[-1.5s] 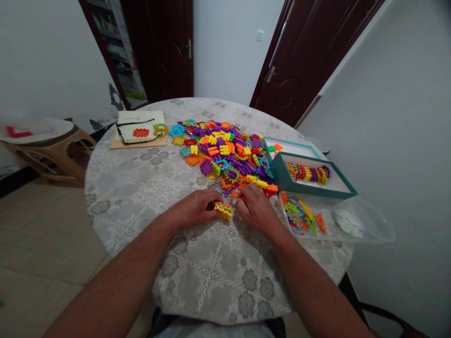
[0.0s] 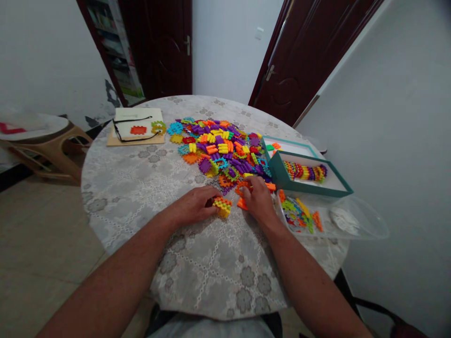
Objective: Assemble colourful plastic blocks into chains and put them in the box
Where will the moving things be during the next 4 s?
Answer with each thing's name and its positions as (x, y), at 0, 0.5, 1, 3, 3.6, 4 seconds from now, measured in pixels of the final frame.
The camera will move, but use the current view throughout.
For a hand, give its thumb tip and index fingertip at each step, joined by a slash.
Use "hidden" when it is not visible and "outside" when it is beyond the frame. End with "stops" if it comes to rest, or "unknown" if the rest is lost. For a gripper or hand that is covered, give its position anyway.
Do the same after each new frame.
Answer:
yellow and orange block stack: (223, 207) (223, 204) (221, 202) (290, 170) stops
left hand: (217, 209)/(223, 202) (216, 209)/(226, 198) (220, 209)/(229, 195) (207, 185)/(209, 179) (214, 196)/(219, 185) (215, 198)/(220, 187)
right hand: (246, 188)/(243, 183) (231, 201)/(222, 198) (223, 209)/(219, 197) (295, 192)/(280, 185) unknown

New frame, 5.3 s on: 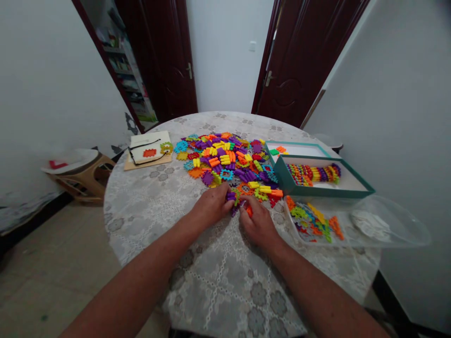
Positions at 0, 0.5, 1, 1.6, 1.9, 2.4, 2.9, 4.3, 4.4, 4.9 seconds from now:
purple ribbed block: (230, 196) (236, 209) (246, 204) (255, 170) (253, 175) (250, 182) (239, 184) hidden hidden (287, 150)
left hand: (231, 201)/(231, 196) (234, 204)/(234, 203) (221, 191)/(220, 180) (222, 194)/(224, 184) (223, 195)/(221, 190) (223, 196)/(221, 191) (224, 196)/(221, 190) (222, 195)/(222, 192) (223, 196)/(221, 193) (219, 195)/(218, 193)
right hand: (243, 209)/(238, 200) (236, 214)/(231, 206) (246, 214)/(240, 203) (254, 174)/(253, 173) (245, 181)/(245, 173) (245, 182)/(245, 178) (242, 182)/(243, 182) (275, 147)/(274, 147) (268, 161)/(265, 159) (267, 193)/(264, 189)

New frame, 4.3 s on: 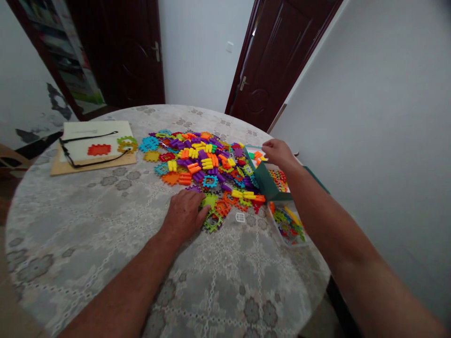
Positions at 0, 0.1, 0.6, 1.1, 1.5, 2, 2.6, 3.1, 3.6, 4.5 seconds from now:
yellow ribbed block: (237, 194) (237, 194) (237, 194) (237, 194) (230, 192) (221, 194) stops
yellow ribbed block: (249, 195) (249, 195) (247, 189) (244, 183) (241, 188) (236, 192) (247, 208) (244, 219) (240, 198) (234, 217)
orange ribbed block: (260, 198) (260, 198) hidden hidden hidden hidden hidden hidden (246, 216) (239, 213)
red square lattice block: hidden hidden hidden hidden (239, 209) (239, 209) (241, 219) (237, 228) stops
right hand: (260, 154)/(259, 154) (254, 168)/(251, 166) (252, 199)/(248, 196) (251, 189)/(245, 186) (243, 194)/(237, 193) (237, 197)/(237, 192) (252, 213)/(244, 206) (251, 225)/(242, 220) (247, 200)/(243, 201) (239, 219)/(237, 211)

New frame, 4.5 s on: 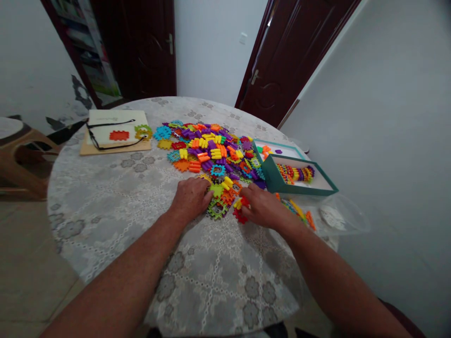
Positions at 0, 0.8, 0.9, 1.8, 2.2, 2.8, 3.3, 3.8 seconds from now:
purple and green block stack: (216, 209) (216, 209) (216, 209) (216, 209) (216, 209) (216, 209) (216, 209) (215, 196)
left hand: (211, 193)/(208, 191) (211, 193)/(207, 192) (211, 193)/(207, 193) (210, 192)/(207, 192) (211, 192)/(209, 188) (203, 191)/(210, 186) (201, 188)/(202, 182) (201, 191)/(208, 178)
right hand: (244, 207)/(242, 199) (228, 184)/(228, 181) (226, 185)/(226, 180) (279, 145)/(282, 140) (242, 175)/(237, 172) (235, 177)/(237, 175) (260, 160)/(258, 154) (223, 207)/(219, 195)

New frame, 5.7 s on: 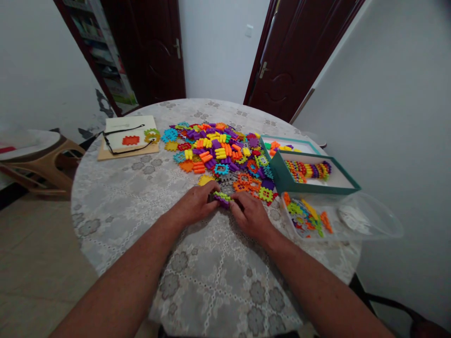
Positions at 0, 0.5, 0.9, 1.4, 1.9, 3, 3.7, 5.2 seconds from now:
orange square frame block: (241, 186) (240, 186) (240, 188) (232, 193) (225, 202) hidden hidden hidden
left hand: (219, 203)/(221, 195) (222, 206)/(224, 202) (221, 213)/(227, 205) (219, 212)/(225, 193) (219, 214)/(223, 206) (219, 213)/(223, 195) (221, 213)/(230, 188) (224, 211)/(229, 200)
right hand: (232, 203)/(228, 202) (243, 196)/(237, 189) (244, 195)/(241, 194) (240, 198)/(239, 199) (239, 198)/(231, 194) (235, 197)/(232, 199) (222, 215)/(221, 201) unknown

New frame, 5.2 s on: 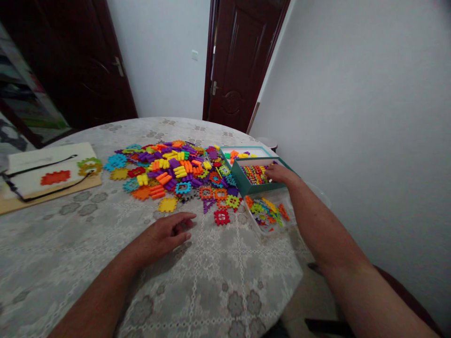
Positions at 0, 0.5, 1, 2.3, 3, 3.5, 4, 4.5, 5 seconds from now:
red square lattice block: (222, 217) (220, 217) (198, 226) (196, 230) (200, 233) (200, 232) (199, 238) (197, 240) (195, 239)
lime square lattice block: (233, 202) (233, 202) (233, 202) (209, 219) (211, 223) (212, 222) (199, 233) stops
left hand: (190, 234)/(195, 219) (191, 235)/(197, 220) (193, 235)/(197, 219) (194, 240)/(197, 222) (196, 239)/(200, 228) (198, 235)/(203, 225) (198, 240)/(198, 233) (195, 243)/(195, 239) (196, 242)/(198, 230)

